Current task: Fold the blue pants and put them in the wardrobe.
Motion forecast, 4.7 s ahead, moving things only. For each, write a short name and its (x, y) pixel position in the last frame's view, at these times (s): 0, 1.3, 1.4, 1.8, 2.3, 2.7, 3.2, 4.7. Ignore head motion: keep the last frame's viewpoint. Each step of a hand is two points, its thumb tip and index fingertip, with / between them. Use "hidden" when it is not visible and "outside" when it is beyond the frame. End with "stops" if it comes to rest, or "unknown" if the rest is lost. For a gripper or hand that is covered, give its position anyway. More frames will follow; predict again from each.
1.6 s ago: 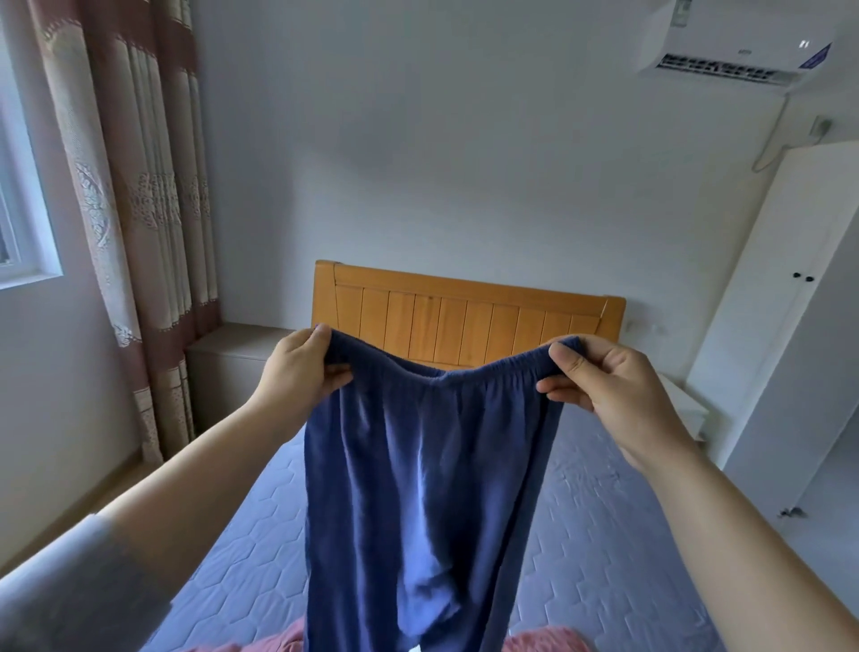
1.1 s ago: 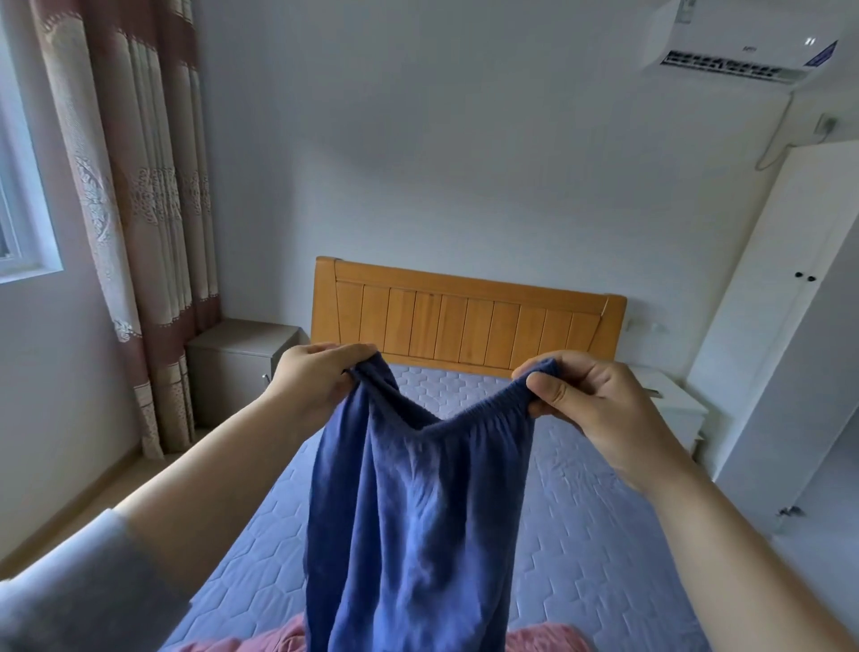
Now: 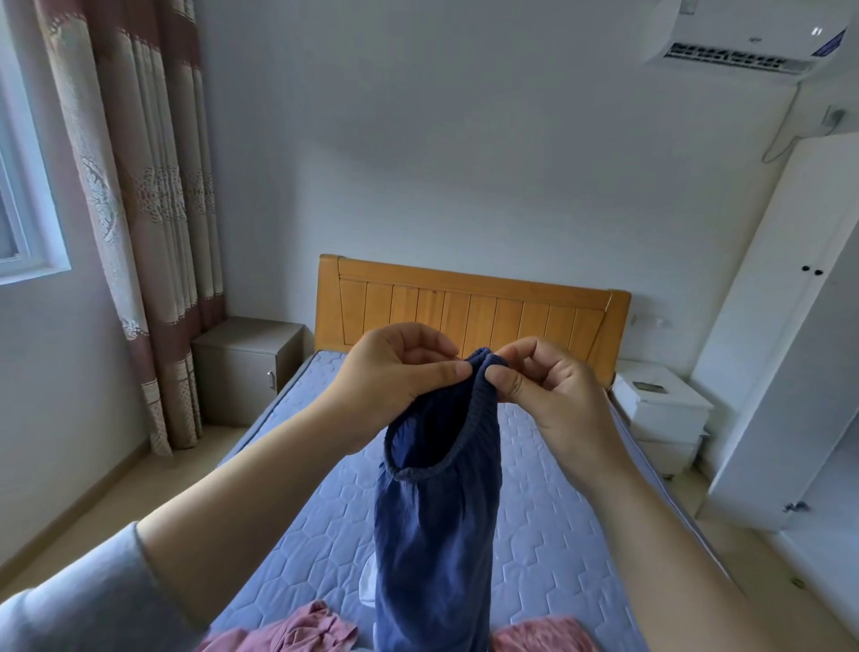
blue pants: (436, 518) (429, 519) (429, 516) (433, 517) (397, 518) (387, 513) (403, 511) (438, 567)
left hand: (473, 372)/(456, 358) (480, 422)/(458, 376) (472, 429)/(459, 358) (446, 385)/(440, 395) (395, 357)/(420, 348) (407, 356)/(416, 349) (415, 326)/(414, 341) (430, 376)/(408, 402)
right hand: (491, 369)/(491, 362) (490, 362)/(500, 355) (485, 356)/(494, 348) (493, 352)/(487, 343) (489, 446)/(479, 435) (476, 500)/(470, 494) (447, 559)/(447, 577) (541, 609)/(550, 587)

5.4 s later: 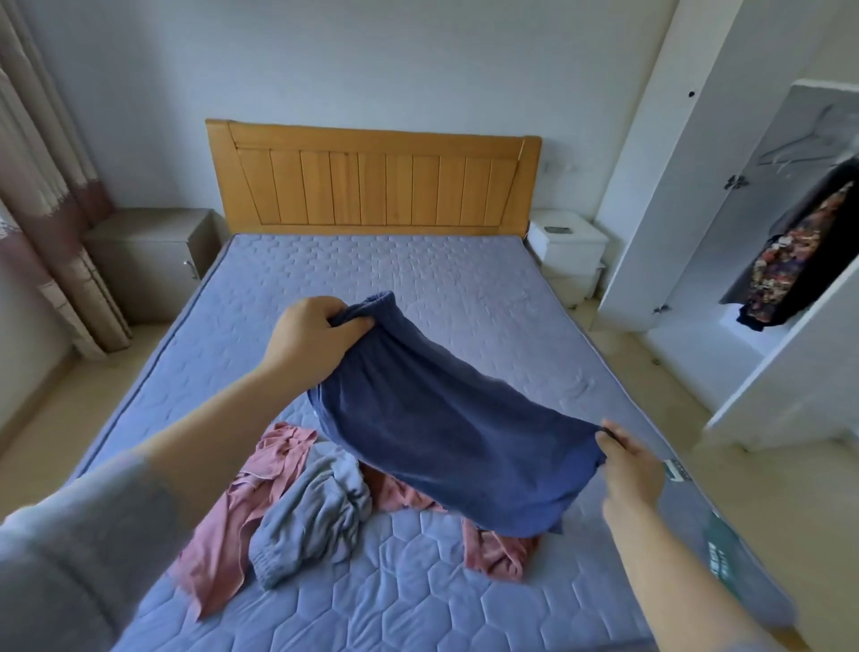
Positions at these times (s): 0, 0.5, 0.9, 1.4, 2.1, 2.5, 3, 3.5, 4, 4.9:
blue pants: (454, 428) (430, 611) (354, 576) (245, 648) outside outside (182, 641) (179, 628) (224, 617) (270, 624)
left hand: (364, 315)/(342, 331) (308, 506)/(275, 542) (230, 531)/(205, 560) outside outside outside outside outside (165, 633)/(160, 617) (251, 643)/(258, 637)
right hand: (596, 439)/(600, 423) (581, 533)/(586, 513) (453, 501)/(451, 486) (310, 536)/(307, 526) (185, 575)/(189, 560) (190, 572)/(201, 549) (152, 646)/(154, 633) outside/(165, 640) (247, 641)/(248, 629) (332, 641)/(329, 632)

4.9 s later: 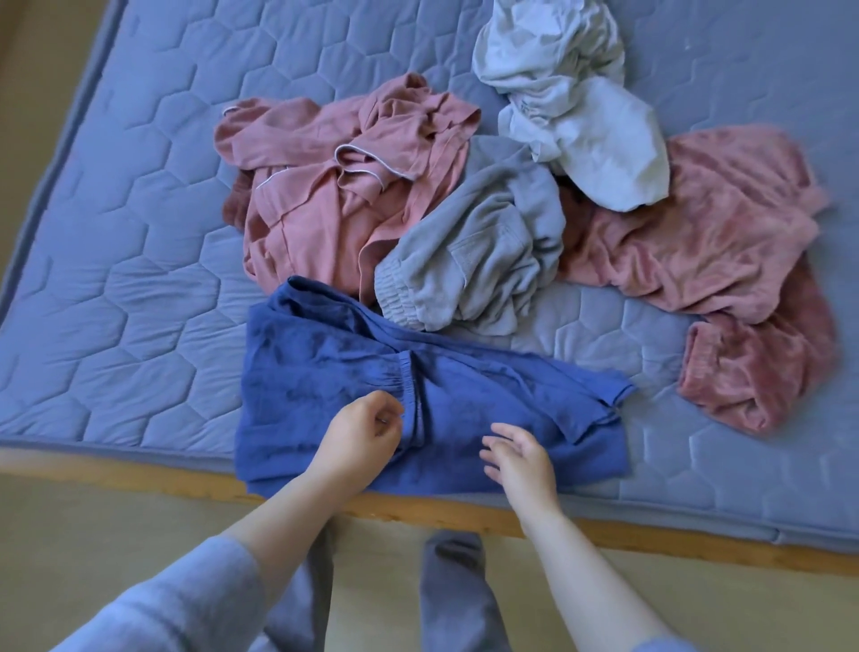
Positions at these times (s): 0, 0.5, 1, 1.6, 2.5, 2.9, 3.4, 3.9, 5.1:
blue pants: (416, 403) (417, 402) (421, 395) (415, 390) (450, 410) (449, 406) (416, 401) (412, 397) (421, 403)
left hand: (390, 420)/(400, 415) (467, 402)/(476, 399) (468, 399)/(477, 399) (495, 368)/(496, 352) (517, 347)/(510, 349) (518, 339)/(517, 336) (499, 439)/(458, 436) (353, 362)/(336, 371) (380, 474)/(382, 444)
right hand: (495, 440)/(489, 426) (602, 436)/(614, 424) (549, 491)/(558, 495) (614, 415)/(645, 366) (625, 442)/(631, 443) (607, 392)/(605, 402) (624, 429)/(633, 411) (576, 425)/(579, 406) (548, 503)/(549, 493)

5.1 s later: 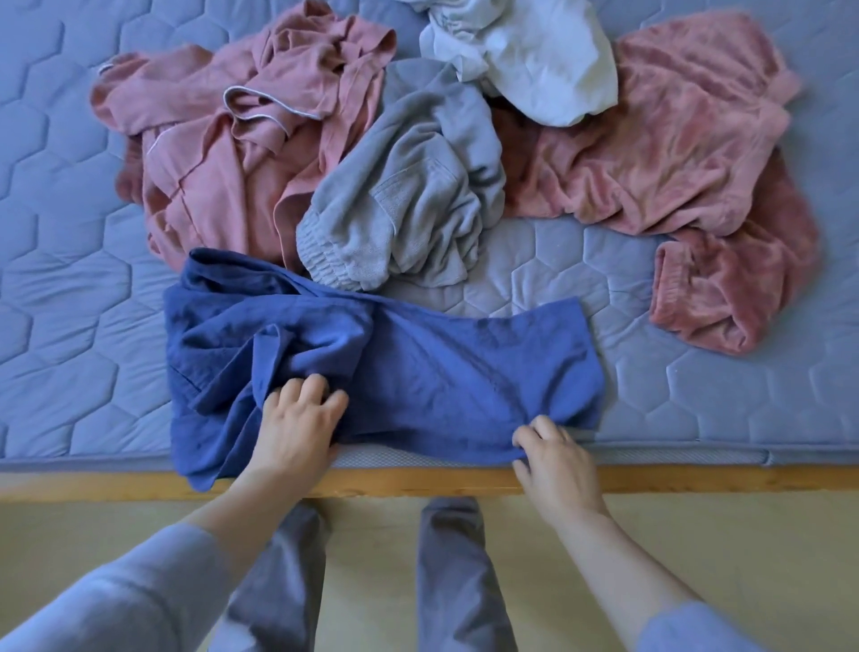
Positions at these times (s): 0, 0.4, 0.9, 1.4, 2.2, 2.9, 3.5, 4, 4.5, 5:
blue pants: (369, 370) (370, 362) (370, 372) (368, 373) (395, 354) (383, 354) (380, 354) (373, 360) (356, 356) (376, 360)
left hand: (332, 450)/(332, 418) (328, 447)/(326, 416) (328, 410)/(329, 410) (395, 344)/(396, 303) (451, 282)/(437, 286) (457, 302)/(450, 287) (415, 328)/(414, 318) (279, 370)/(253, 355) (304, 351)/(297, 363) (449, 394)/(456, 394)
right hand: (518, 456)/(519, 446) (525, 448)/(525, 449) (510, 430)/(522, 448) (547, 324)/(567, 297) (575, 346)/(593, 364) (577, 331)/(590, 330) (560, 297)/(563, 285) (354, 385)/(349, 380) (416, 352)/(401, 350) (566, 376)/(552, 366)

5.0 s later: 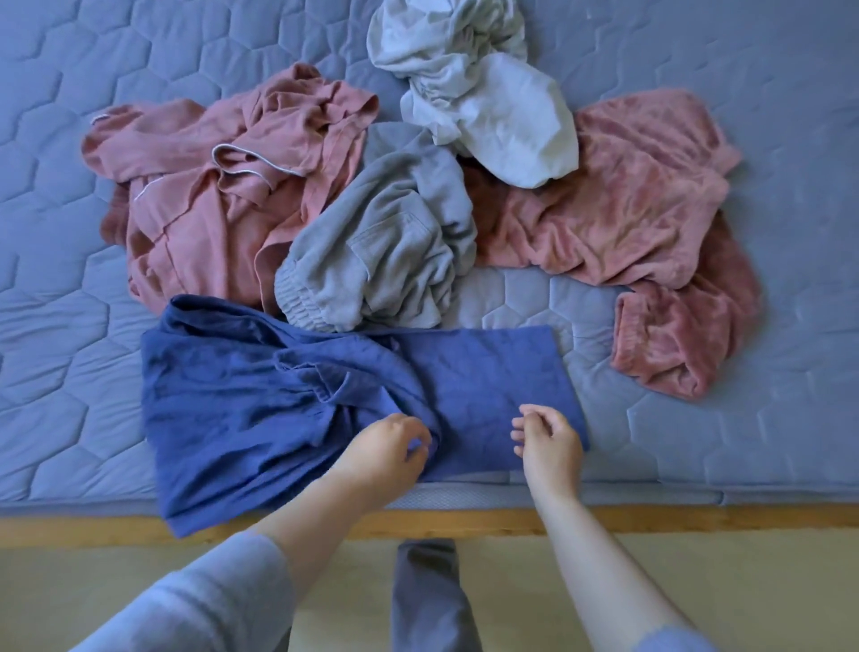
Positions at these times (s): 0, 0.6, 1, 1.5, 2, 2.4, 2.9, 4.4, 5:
blue pants: (349, 403) (346, 405) (362, 398) (418, 397) (432, 402) (425, 400) (433, 408) (247, 413) (273, 410)
left hand: (418, 439)/(425, 438) (316, 353)/(289, 344) (415, 320)/(430, 322) (532, 339)/(536, 338) (530, 340)/(532, 333) (519, 337)/(518, 305) (527, 331)/(524, 327) (149, 357)/(156, 349) (186, 396)/(161, 385)
right hand: (531, 420)/(518, 411) (362, 401)/(364, 399) (502, 409)/(508, 417) (583, 441)/(581, 462) (577, 440)/(576, 454) (562, 424)/(584, 417) (569, 433)/(573, 443) (168, 492)/(185, 494) (207, 464)/(202, 465)

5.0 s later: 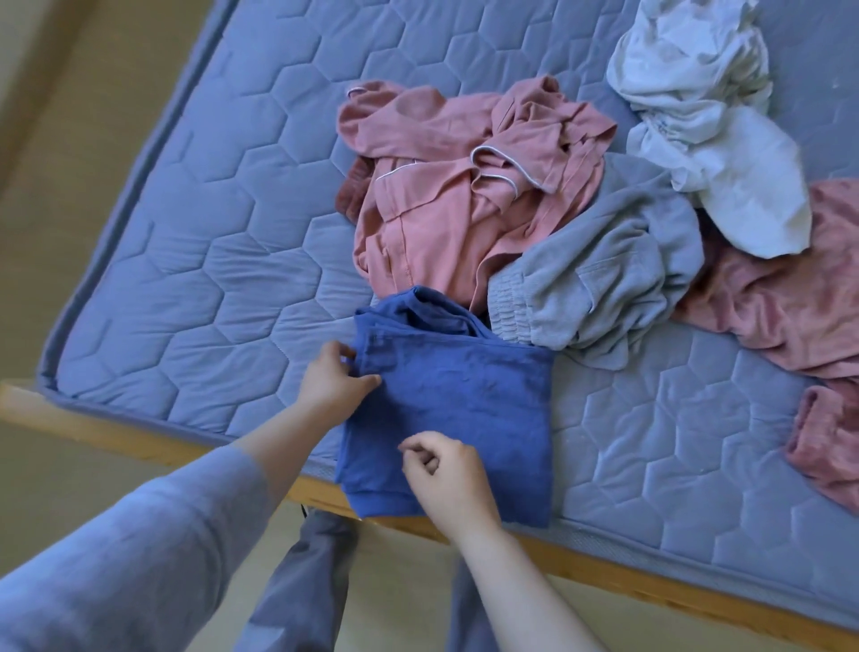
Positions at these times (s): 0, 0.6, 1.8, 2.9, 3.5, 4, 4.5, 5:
blue pants: (450, 410) (444, 416) outside hidden hidden hidden hidden hidden
left hand: (378, 375)/(353, 358) (393, 400)/(365, 407) unknown
right hand: (408, 453)/(399, 451) (513, 420)/(531, 428) unknown

